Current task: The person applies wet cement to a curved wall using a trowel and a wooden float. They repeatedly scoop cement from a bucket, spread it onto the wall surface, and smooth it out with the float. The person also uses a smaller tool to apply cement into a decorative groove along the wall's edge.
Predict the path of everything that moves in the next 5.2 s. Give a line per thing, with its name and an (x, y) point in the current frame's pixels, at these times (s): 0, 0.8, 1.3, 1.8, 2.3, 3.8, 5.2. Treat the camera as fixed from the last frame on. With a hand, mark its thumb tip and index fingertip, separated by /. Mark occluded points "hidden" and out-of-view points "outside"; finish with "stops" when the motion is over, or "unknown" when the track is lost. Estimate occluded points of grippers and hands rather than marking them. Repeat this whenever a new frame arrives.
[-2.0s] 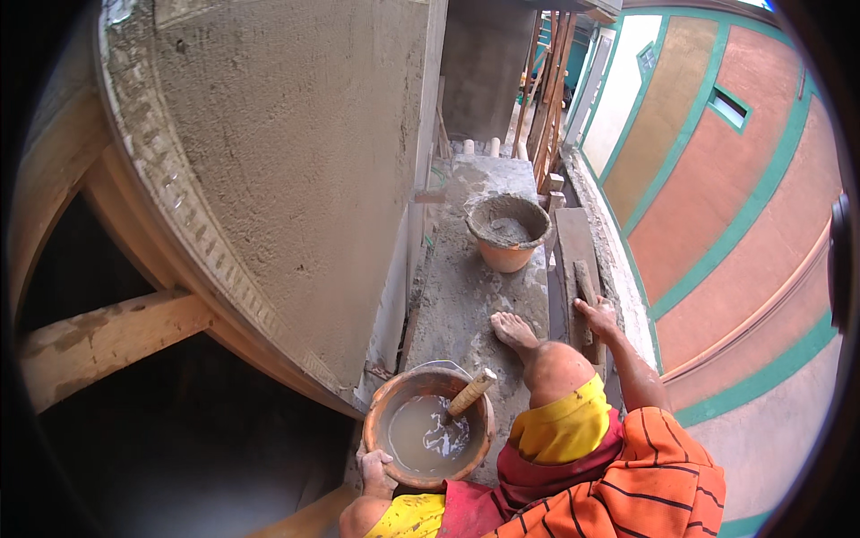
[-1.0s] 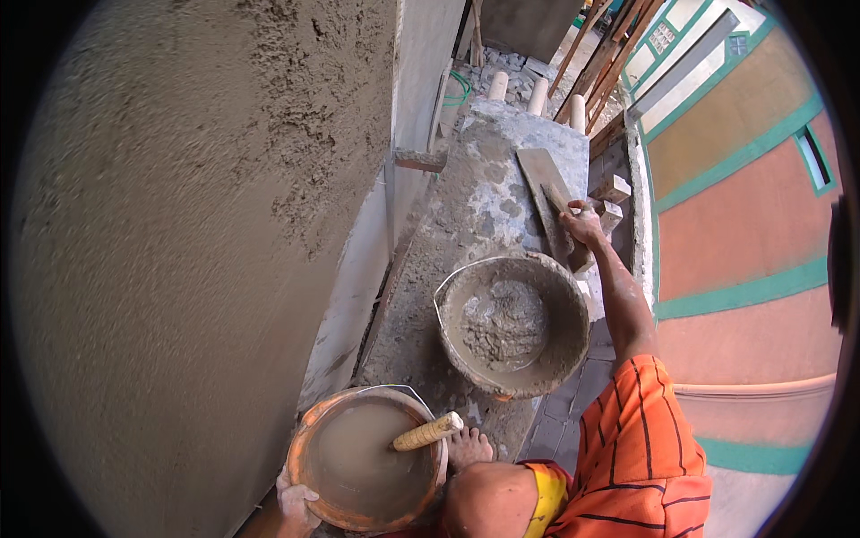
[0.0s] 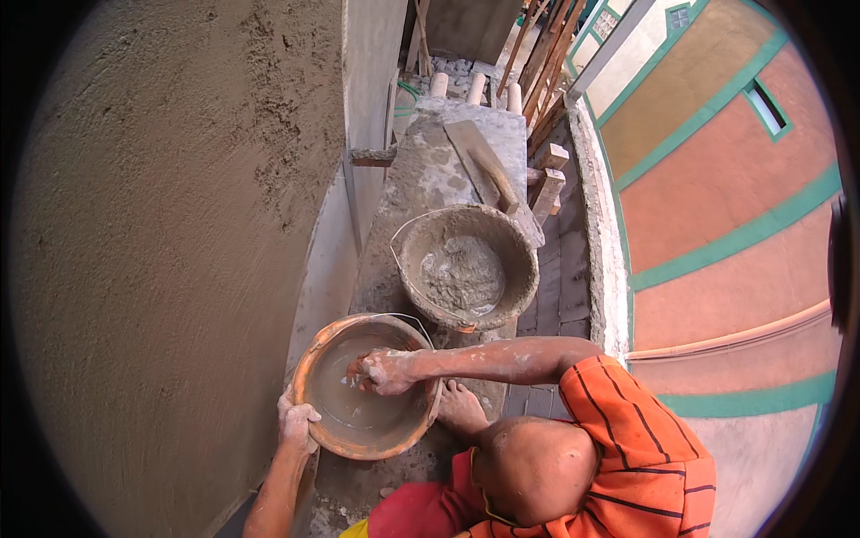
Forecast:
orange water bucket: (365, 387) (371, 384) (383, 379) (377, 378) (379, 382) (335, 461) outside
wooden-handled metal trowel: hidden (409, 370) (448, 350) (418, 372) (420, 385) (396, 365) (476, 233)
left hand: (312, 416)/(309, 377) (324, 412)/(322, 374) (337, 406)/(331, 368) (335, 403)/(328, 363) (338, 404)/(332, 367) (307, 507)/(292, 473) (333, 400)/(329, 375)
right hand: (365, 387)/(353, 376) (450, 267)/(443, 280) (364, 362)/(364, 358) (356, 340)/(360, 343) (375, 347)/(378, 351) (419, 369)/(420, 347) (484, 232)/(492, 224)

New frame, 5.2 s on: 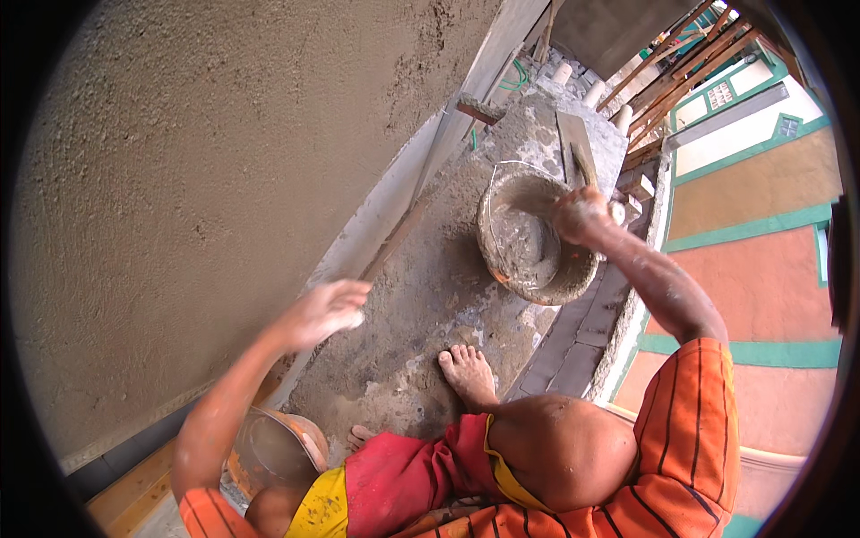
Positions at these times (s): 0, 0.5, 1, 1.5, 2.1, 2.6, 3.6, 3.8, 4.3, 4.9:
cement-coated mortar bucket: (537, 238) (528, 234) (409, 291) (391, 303) (390, 294) (404, 279) (404, 291) (395, 291) (401, 295) (394, 291)
wooden-handled metal trowel: (554, 215) (542, 251) (468, 221) (447, 334) (433, 289) (426, 293) (422, 250) (413, 295) (446, 293) (411, 296)
left hand: (364, 317)/(363, 291) (492, 251)/(488, 220) (379, 303)/(373, 261) (352, 311)/(345, 268) (349, 311)/(342, 276) (364, 264)/(356, 251) (358, 259)/(352, 241) (352, 263)/(346, 243) (367, 260)/(364, 243) (358, 265)/(349, 247)
right hand: (562, 218)/(571, 215) (590, 253)/(584, 242) (490, 233)/(497, 224) (442, 349)/(448, 349) (450, 284)/(444, 306) (453, 293)/(453, 292) (446, 273)/(455, 261) (437, 313)/(440, 305) (469, 303)/(469, 294) (437, 316)/(440, 309)

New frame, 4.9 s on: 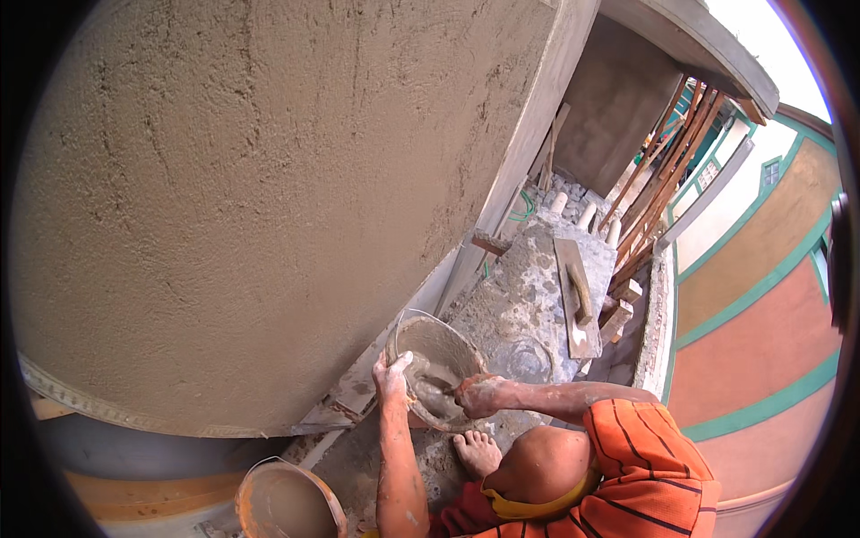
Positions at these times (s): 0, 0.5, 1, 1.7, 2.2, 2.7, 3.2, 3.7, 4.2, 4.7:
cement-coated mortar bucket: (435, 373) (434, 375) (445, 372) (447, 374) (432, 381) (425, 383) (441, 380) (453, 378) (447, 376) (432, 379)
wooden-handled metal trowel: (445, 387) (447, 390) (470, 394) (478, 387) (474, 371) (617, 237) (509, 187) (487, 354) (472, 383) (536, 289)
left hand: (406, 355)/(400, 342) (409, 359)/(402, 342) (418, 361)/(413, 345) (417, 371)/(413, 351) (394, 381)/(389, 353) (384, 394)/(375, 365) (401, 392)/(392, 365) (424, 384)/(418, 366) (416, 380)/(404, 353) (394, 386)/(382, 358)
right hand: (465, 404)/(468, 400) (466, 404)/(472, 396) (488, 398)/(496, 391) (493, 401)/(497, 409) (497, 391)/(486, 392) (610, 257)/(601, 243) (504, 244)/(511, 236) (503, 380)/(509, 376) (491, 402)/(491, 405) (550, 324)/(534, 310)

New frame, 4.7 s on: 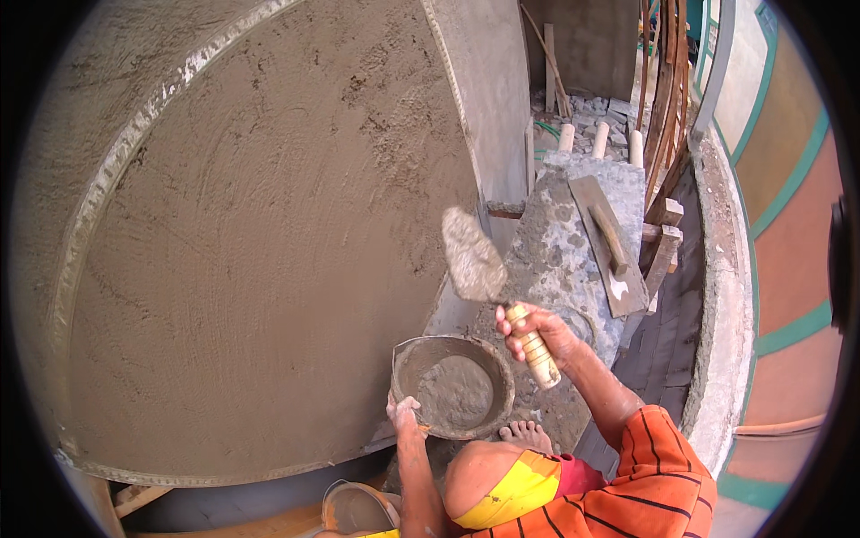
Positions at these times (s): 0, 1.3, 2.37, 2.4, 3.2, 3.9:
cement-coated mortar bucket: (453, 387) (487, 370) (446, 390) (445, 390) (463, 384) (467, 380)
wooden-handled metal trowel: (497, 293) (507, 376) (545, 177) (565, 163) (497, 343) (502, 375)
left hand: (415, 405)/(402, 381) (447, 390)/(431, 369) (407, 409)/(396, 387) (407, 409)/(396, 388) (434, 396)/(424, 376) (430, 397)/(416, 373)
right hand: (521, 327)/(502, 315) (514, 389)/(519, 384) (544, 215)/(533, 189) (554, 199)/(548, 173) (532, 362)/(529, 350) (520, 390)/(519, 390)

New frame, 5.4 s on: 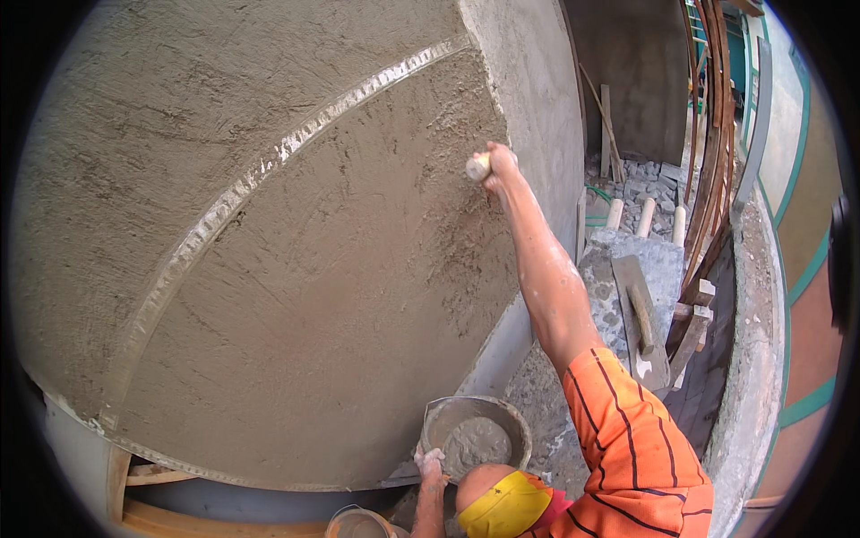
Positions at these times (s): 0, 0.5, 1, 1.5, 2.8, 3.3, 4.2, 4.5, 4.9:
cement-coated mortar bucket: (476, 437) (482, 434) (483, 436) (494, 440) (479, 444) (481, 442) (487, 446) (471, 449) (463, 456)
wooden-handled metal trowel: (480, 165) (490, 22) (561, 139) (545, 418) (589, 270) (587, 151) (527, 470) (501, 461) (528, 389)
left hand: (443, 454)/(432, 436) (447, 448)/(434, 431) (450, 445)/(439, 424) (472, 442)/(468, 424) (443, 458)/(434, 438) (448, 454)/(436, 437) (457, 453)/(452, 433) (435, 460)/(430, 436) (423, 469)/(419, 443)
right hand: (490, 141)/(489, 142) (489, 5)/(485, 7) (559, 188)/(574, 168) (553, 430)/(563, 424) (587, 307)/(577, 272) (558, 217)/(575, 204) (525, 479)/(531, 475) (524, 476)/(523, 471) (543, 422)/(531, 408)

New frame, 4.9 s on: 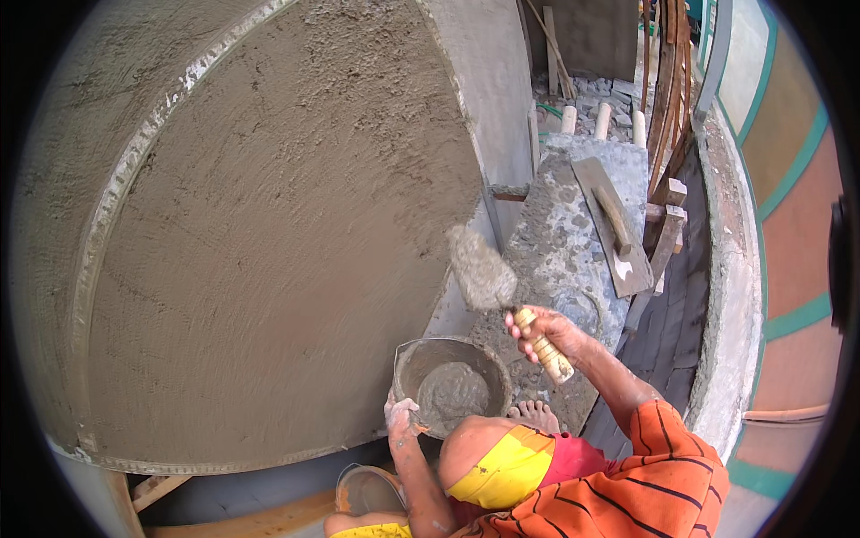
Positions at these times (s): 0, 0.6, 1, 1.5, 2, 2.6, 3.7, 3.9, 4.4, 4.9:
wooden-handled metal trowel: (505, 299) (547, 146) (456, 166) (446, 72) (491, 173) (516, 388) (557, 211) (497, 199) (491, 281) (509, 400)
left hand: (413, 410)/(403, 382) (411, 407)/(405, 384) (409, 404)/(402, 382) (404, 404)/(399, 382) (410, 400)/(403, 378) (450, 381)/(441, 354) (416, 415)/(404, 388) (420, 402)/(408, 378) (432, 387)/(424, 368) (452, 384)/(443, 360)
right hand: (529, 333)/(512, 320) (504, 165)/(524, 157) (447, 144)/(444, 146) (454, 57)/(449, 60) (534, 196)/(516, 180) (525, 394)/(523, 386) (527, 233)/(540, 217) (480, 195)/(493, 187) (529, 300)/(533, 296) (512, 407)/(522, 400)

